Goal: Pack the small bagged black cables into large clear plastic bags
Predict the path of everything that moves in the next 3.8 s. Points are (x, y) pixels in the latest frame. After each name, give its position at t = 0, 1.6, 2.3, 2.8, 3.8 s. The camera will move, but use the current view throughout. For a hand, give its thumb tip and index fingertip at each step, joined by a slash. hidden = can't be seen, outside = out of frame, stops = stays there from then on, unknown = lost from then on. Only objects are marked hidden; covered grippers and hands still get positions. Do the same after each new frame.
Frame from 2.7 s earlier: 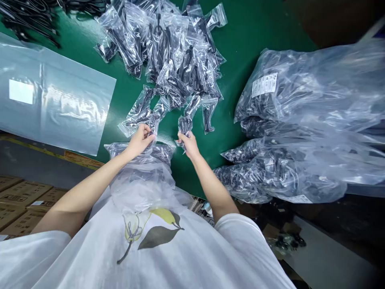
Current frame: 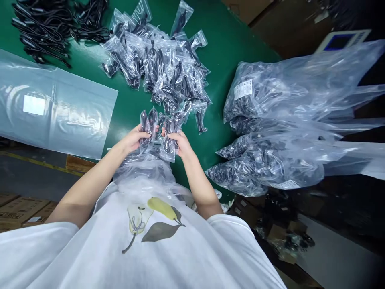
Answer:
large clear bag of packed cables: (144, 167) (139, 159) (133, 169) stops
small bagged black cable: hidden (160, 126) (160, 126) (159, 123) (172, 112)
bunch of small bagged black cables: hidden (203, 118) (203, 118) (206, 111) (193, 126)
left hand: (151, 136)/(153, 126) (123, 242)/(133, 222) (147, 151)/(152, 148) (158, 129)/(156, 128) (170, 111)/(171, 112)
right hand: (168, 135)/(167, 128) (122, 165)/(122, 161) (173, 190)/(163, 191) (206, 122)/(198, 121) (188, 127)/(187, 126)

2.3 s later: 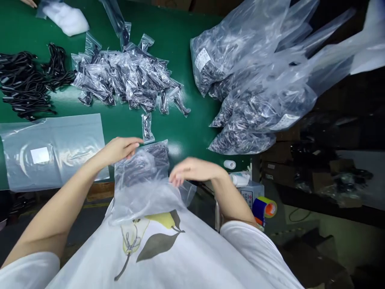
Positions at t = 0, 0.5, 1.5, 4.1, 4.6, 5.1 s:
large clear bag of packed cables: (143, 177) (143, 177) (143, 177) (148, 154) (150, 164) (149, 165)
small bagged black cable: (147, 127) (146, 126) (152, 111) hidden hidden hidden
bunch of small bagged black cables: (180, 103) (180, 97) (176, 115) hidden hidden hidden
left hand: (139, 148)/(144, 146) (147, 131)/(146, 132) (150, 112)/(151, 112) (166, 184)/(164, 169) (156, 202)/(159, 204) (137, 195)/(139, 198)
right hand: (172, 170)/(166, 176) (186, 107)/(179, 109) (173, 118)/(172, 118) unknown

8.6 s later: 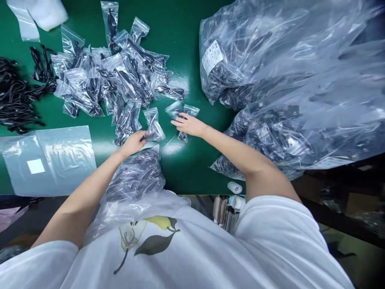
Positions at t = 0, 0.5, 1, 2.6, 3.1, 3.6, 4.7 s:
large clear bag of packed cables: (134, 183) (134, 183) (134, 183) (138, 189) (136, 198) (133, 184) (136, 189)
bunch of small bagged black cables: (183, 124) (186, 122) (168, 113) (131, 257) hidden hidden hidden
bunch of small bagged black cables: (153, 132) (156, 130) (137, 122) hidden hidden hidden hidden
left hand: (147, 143)/(150, 141) (158, 131)/(160, 133) (146, 131)/(146, 119) (118, 241)/(121, 224) (118, 272)/(124, 248) (85, 238)/(81, 238) (91, 175)/(104, 167)
right hand: (182, 129)/(175, 133) (185, 122)/(178, 121) (164, 115)/(165, 115) (129, 274)/(123, 249) unknown

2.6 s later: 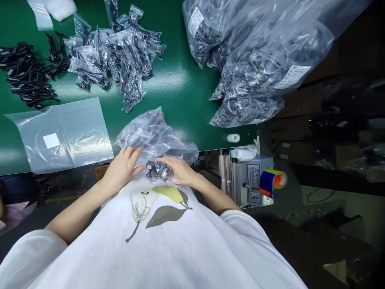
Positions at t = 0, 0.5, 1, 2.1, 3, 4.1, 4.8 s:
bunch of small bagged black cables: hidden hidden hidden (125, 80) (138, 91) (138, 70) (143, 50)
left hand: (144, 161)/(144, 150) (151, 165)/(152, 156) (117, 157)/(113, 159) (116, 106)/(123, 111) (132, 117)/(131, 118) (140, 80)/(142, 86) (126, 107)/(122, 86)

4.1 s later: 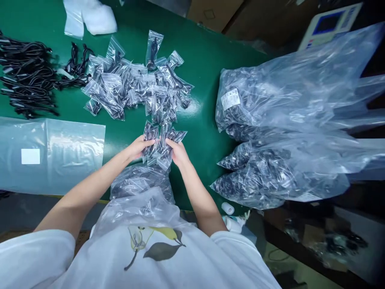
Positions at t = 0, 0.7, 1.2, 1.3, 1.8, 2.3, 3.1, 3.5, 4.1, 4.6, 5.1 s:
large clear bag of packed cables: (141, 193) (141, 193) (139, 195) (141, 195) (134, 195) (156, 195) (264, 158) (258, 151) (252, 159) stops
large clear bag with white label: (49, 157) (49, 157) (49, 157) (49, 157) (49, 157) (49, 157) (49, 157) (49, 157) (52, 162) (74, 180) (92, 175)
bunch of small bagged black cables: (160, 143) (179, 201) (116, 280) (128, 232) hidden hidden hidden hidden hidden hidden hidden
left hand: (157, 140)/(156, 139) (132, 243)/(136, 190) (111, 237)/(115, 229) (101, 269)/(105, 260) (98, 255)/(109, 227) (126, 194)/(131, 184) (247, 144)/(258, 132) (205, 162)/(212, 151) (91, 178)/(89, 181) (107, 189)/(107, 191) (61, 187)/(59, 193)
right hand: (166, 138)/(165, 136) (174, 167)/(175, 157) (129, 240)/(128, 227) (133, 208)/(128, 202) (140, 233)/(136, 213) (207, 240)/(203, 233) (370, 199)/(329, 192) (212, 186)/(204, 174) (157, 199)/(153, 199) (107, 183)/(108, 186) (131, 181)/(134, 186)

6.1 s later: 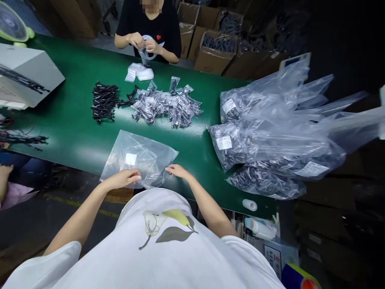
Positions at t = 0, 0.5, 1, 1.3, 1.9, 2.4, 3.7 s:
large clear bag with white label: (138, 161) (149, 150) stops
bunch of small bagged black cables: hidden hidden (171, 137) (166, 144) (191, 147) (190, 147) (171, 149)
bunch of small bagged black cables: hidden hidden (195, 143) (193, 163) (203, 156) (199, 163) (192, 141)
left hand: (141, 176)/(139, 178) (181, 124)/(181, 117) (170, 142)/(170, 137) (169, 147)/(169, 147) (184, 150)/(186, 145) (182, 151)/(181, 150) (176, 153)/(176, 147)
right hand: (167, 168)/(169, 171) (184, 114)/(186, 108) (198, 147)/(197, 146) (200, 160)/(195, 158) (207, 153)/(200, 150) (201, 165)/(200, 162) (189, 144)/(187, 143)

